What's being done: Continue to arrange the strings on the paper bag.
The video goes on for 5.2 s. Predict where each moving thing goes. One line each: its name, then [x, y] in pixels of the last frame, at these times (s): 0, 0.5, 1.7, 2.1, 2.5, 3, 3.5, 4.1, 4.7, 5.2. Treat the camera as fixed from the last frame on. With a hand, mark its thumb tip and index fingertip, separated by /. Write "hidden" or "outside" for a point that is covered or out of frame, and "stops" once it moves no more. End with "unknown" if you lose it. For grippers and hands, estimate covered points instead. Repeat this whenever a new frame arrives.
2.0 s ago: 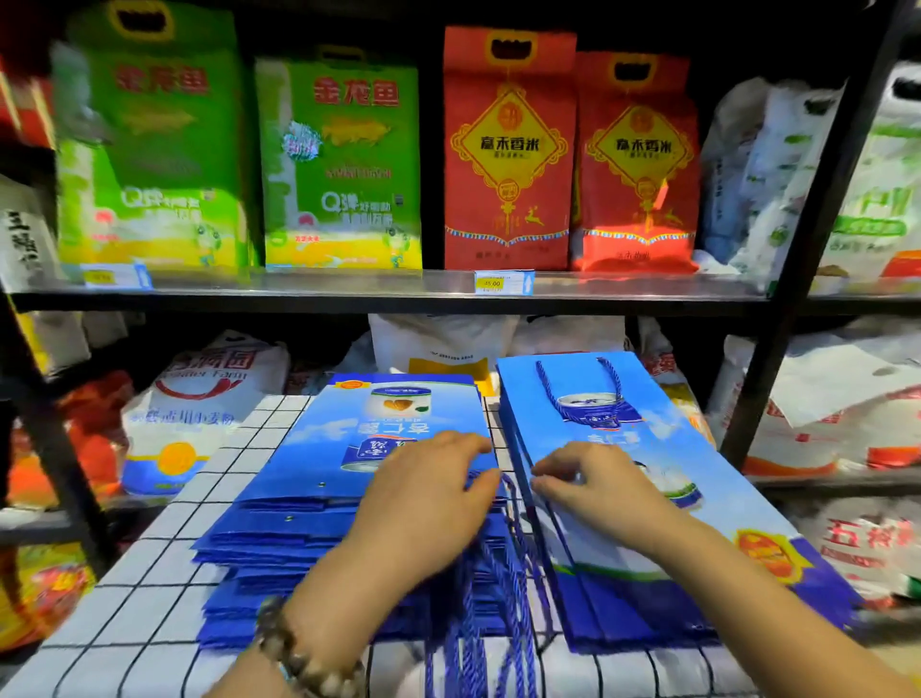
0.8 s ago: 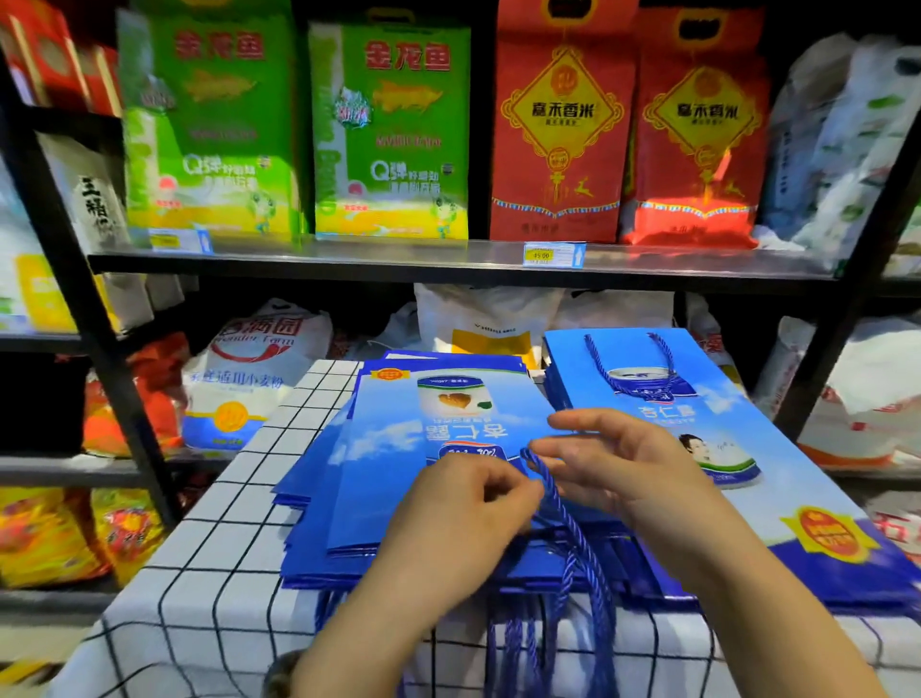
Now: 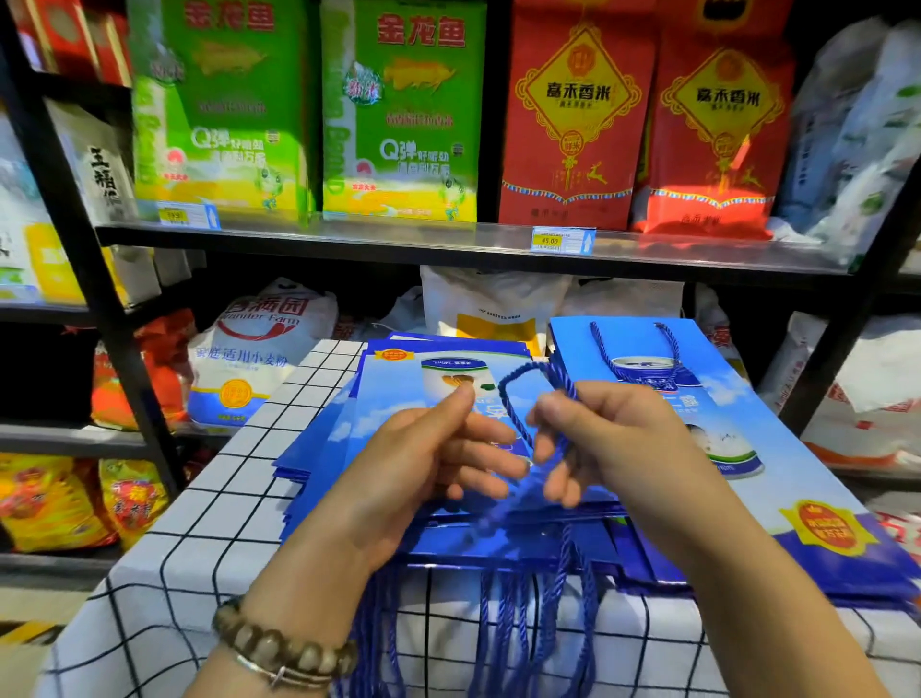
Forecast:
blue paper gift bag with rope handles: [453, 410] [458, 417] [460, 421] [463, 421] [457, 423] [464, 428] [460, 434] [457, 349] [429, 417] [427, 430]
left hand: [483, 389]/[516, 442] [405, 414]/[413, 427] [454, 476]/[471, 454] [443, 471]/[470, 443] [445, 478]/[459, 467] [430, 450]/[425, 463] [413, 434]/[416, 433] [471, 434]/[498, 379] [455, 477]/[460, 456] [439, 507]/[415, 474]
right hand: [533, 398]/[532, 432] [426, 463]/[432, 453] [463, 455]/[463, 458] [447, 487]/[435, 481] [447, 498]/[438, 488] [453, 513]/[441, 502] [397, 602]/[408, 529] [524, 298]/[508, 332] [538, 429]/[532, 430] [459, 527]/[447, 477]

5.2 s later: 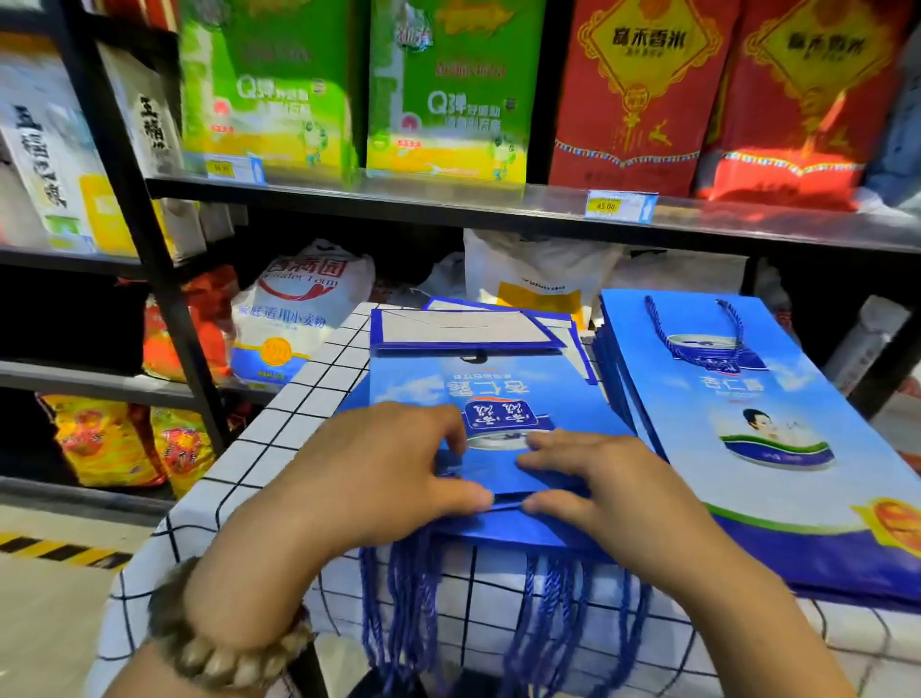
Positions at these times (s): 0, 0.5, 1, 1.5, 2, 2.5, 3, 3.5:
left hand: [493, 475]/[468, 440] [475, 400]/[475, 355] [583, 465]/[536, 493] [566, 331]/[570, 352] [593, 532]/[565, 492] [585, 452]/[527, 453] [574, 549]/[540, 543] [590, 445]/[574, 439]
right hand: [510, 497]/[498, 446] [495, 464]/[490, 471] [536, 343]/[529, 369] [583, 421]/[593, 451] [568, 459]/[611, 493] [579, 488]/[582, 516] [569, 497]/[571, 520] [580, 513]/[558, 491]

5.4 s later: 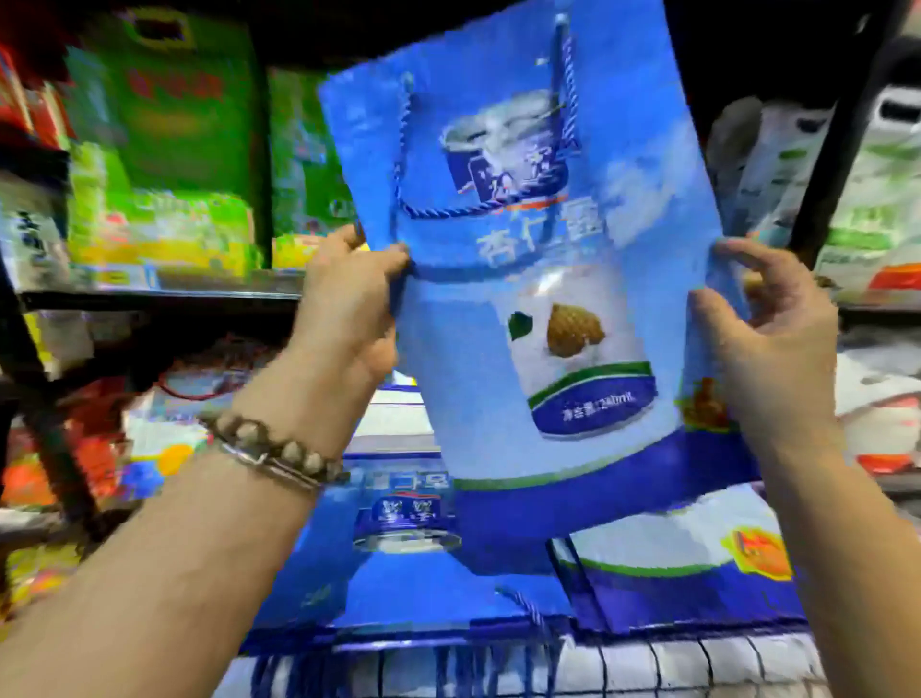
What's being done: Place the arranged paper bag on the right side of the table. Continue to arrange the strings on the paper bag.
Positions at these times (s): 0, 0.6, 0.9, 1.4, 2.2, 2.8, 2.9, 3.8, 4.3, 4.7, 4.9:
blue paper gift bag with rope handles: [535, 273] [634, 476] [635, 472] [621, 471] [631, 458] stops
left hand: [409, 252]/[405, 223] [572, 424]/[559, 388] [615, 477]/[597, 439] [629, 488]/[604, 445] [437, 595]/[462, 557] [443, 543]/[445, 557] [439, 527]/[446, 537] [301, 539]/[293, 566] [318, 576]/[320, 553] [323, 557]/[324, 541] [320, 563]/[322, 545]
right hand: [684, 290]/[701, 241] [687, 469]/[719, 468] [632, 483]/[640, 446] [622, 493]/[645, 457] [475, 554]/[478, 517] [458, 550]/[469, 610] [429, 647]/[440, 650] [381, 500]/[402, 525] [348, 640]/[342, 618] [349, 629]/[344, 616] [351, 625]/[345, 609]

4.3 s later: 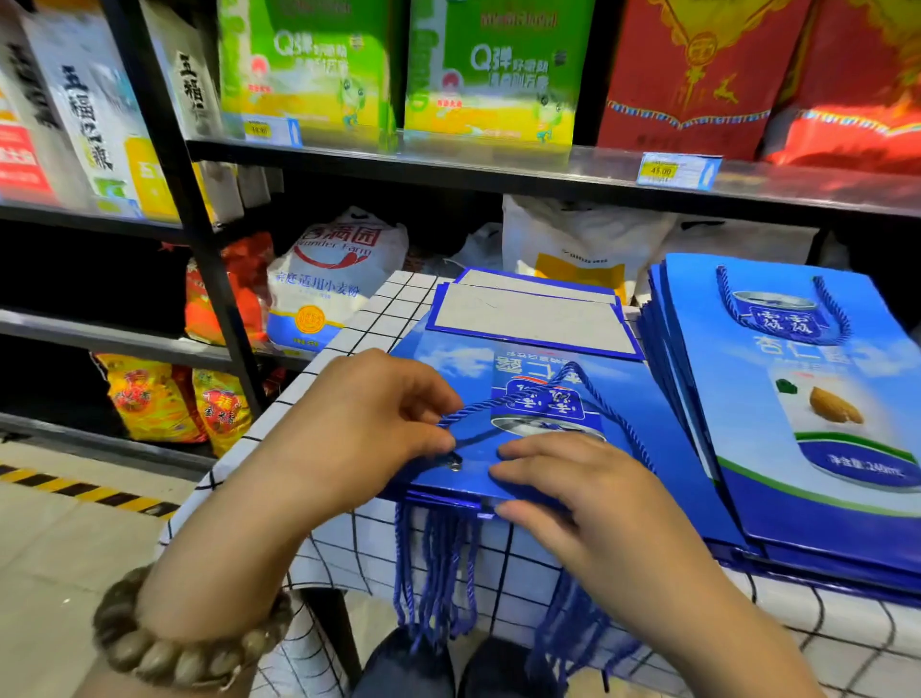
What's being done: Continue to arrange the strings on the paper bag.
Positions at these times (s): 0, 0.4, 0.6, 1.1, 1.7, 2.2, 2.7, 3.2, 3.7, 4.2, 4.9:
blue paper gift bag with rope handles: [535, 381] [535, 379] [537, 378] [543, 373] [553, 374] [562, 375] [598, 176] [520, 351] [507, 349] [498, 361] [474, 356]
left hand: [463, 436]/[473, 414] [470, 420]/[479, 403] [466, 425]/[475, 407] [508, 448]/[531, 387] [484, 431]/[507, 394] [493, 386]/[491, 359] [631, 377]/[620, 248] [551, 437]/[552, 367] [412, 398]/[453, 335] [531, 332]/[538, 285] [541, 362]/[532, 270]
right hand: [496, 500]/[483, 480] [499, 491]/[485, 479] [502, 487]/[487, 472] [535, 438]/[539, 426] [490, 468]/[496, 467] [486, 488]/[488, 445] [807, 227]/[778, 216] [632, 419]/[702, 379] [564, 450]/[562, 432] [576, 423]/[524, 455] [589, 305]/[606, 267]

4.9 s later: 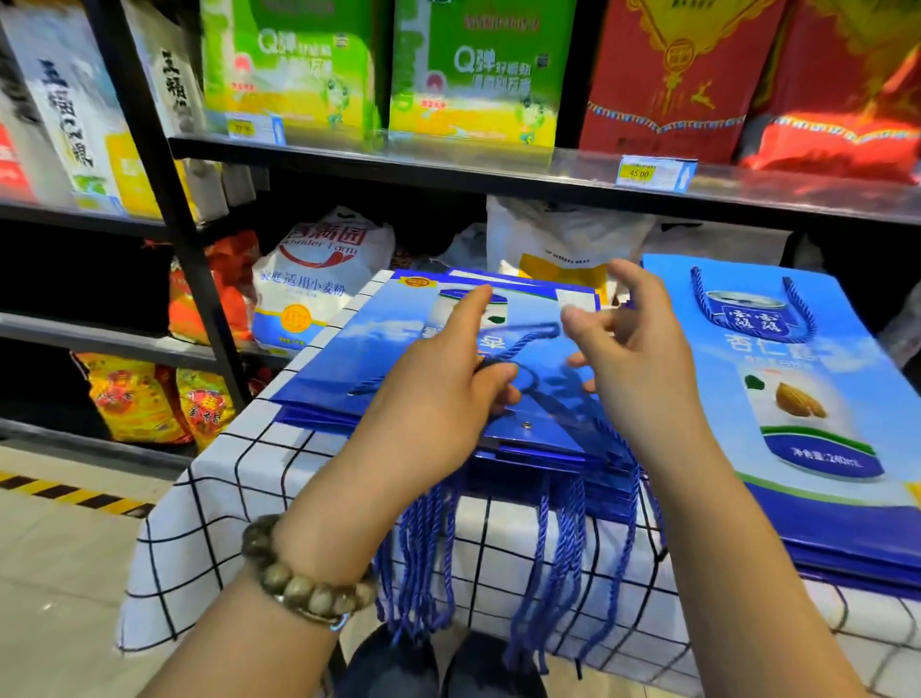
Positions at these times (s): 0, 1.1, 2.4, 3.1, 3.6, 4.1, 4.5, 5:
blue paper gift bag with rope handles: [453, 353] [454, 358] [455, 351] [477, 323] [483, 316] [475, 318] [479, 280] [584, 116]
left hand: [513, 357]/[505, 268] [555, 400]/[556, 255] [496, 383]/[487, 387] [512, 443]/[490, 460] [563, 412]/[575, 386] [529, 349]/[521, 330] [442, 358]/[473, 347] unknown
right hand: [559, 302]/[577, 266] [545, 367]/[540, 390] [511, 403]/[511, 422] [548, 413]/[524, 379] [564, 462]/[575, 426] [573, 449]/[545, 400] [572, 402]/[545, 384] unknown

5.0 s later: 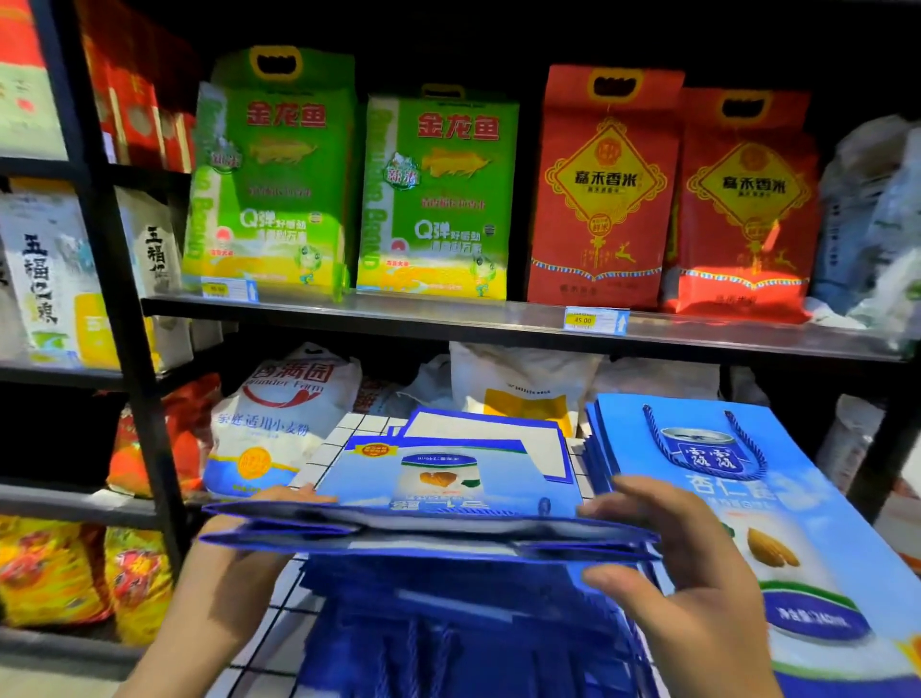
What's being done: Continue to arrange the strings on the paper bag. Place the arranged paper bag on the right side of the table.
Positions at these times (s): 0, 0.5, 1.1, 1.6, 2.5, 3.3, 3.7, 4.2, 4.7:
blue paper gift bag with rope handles: [519, 386] [609, 231] [746, 537] [755, 545] [707, 536] stops
blue paper gift bag with rope handles: [468, 597] [468, 597] [468, 597] [468, 597] [468, 597] [468, 597] [468, 597] [460, 540] [456, 547]

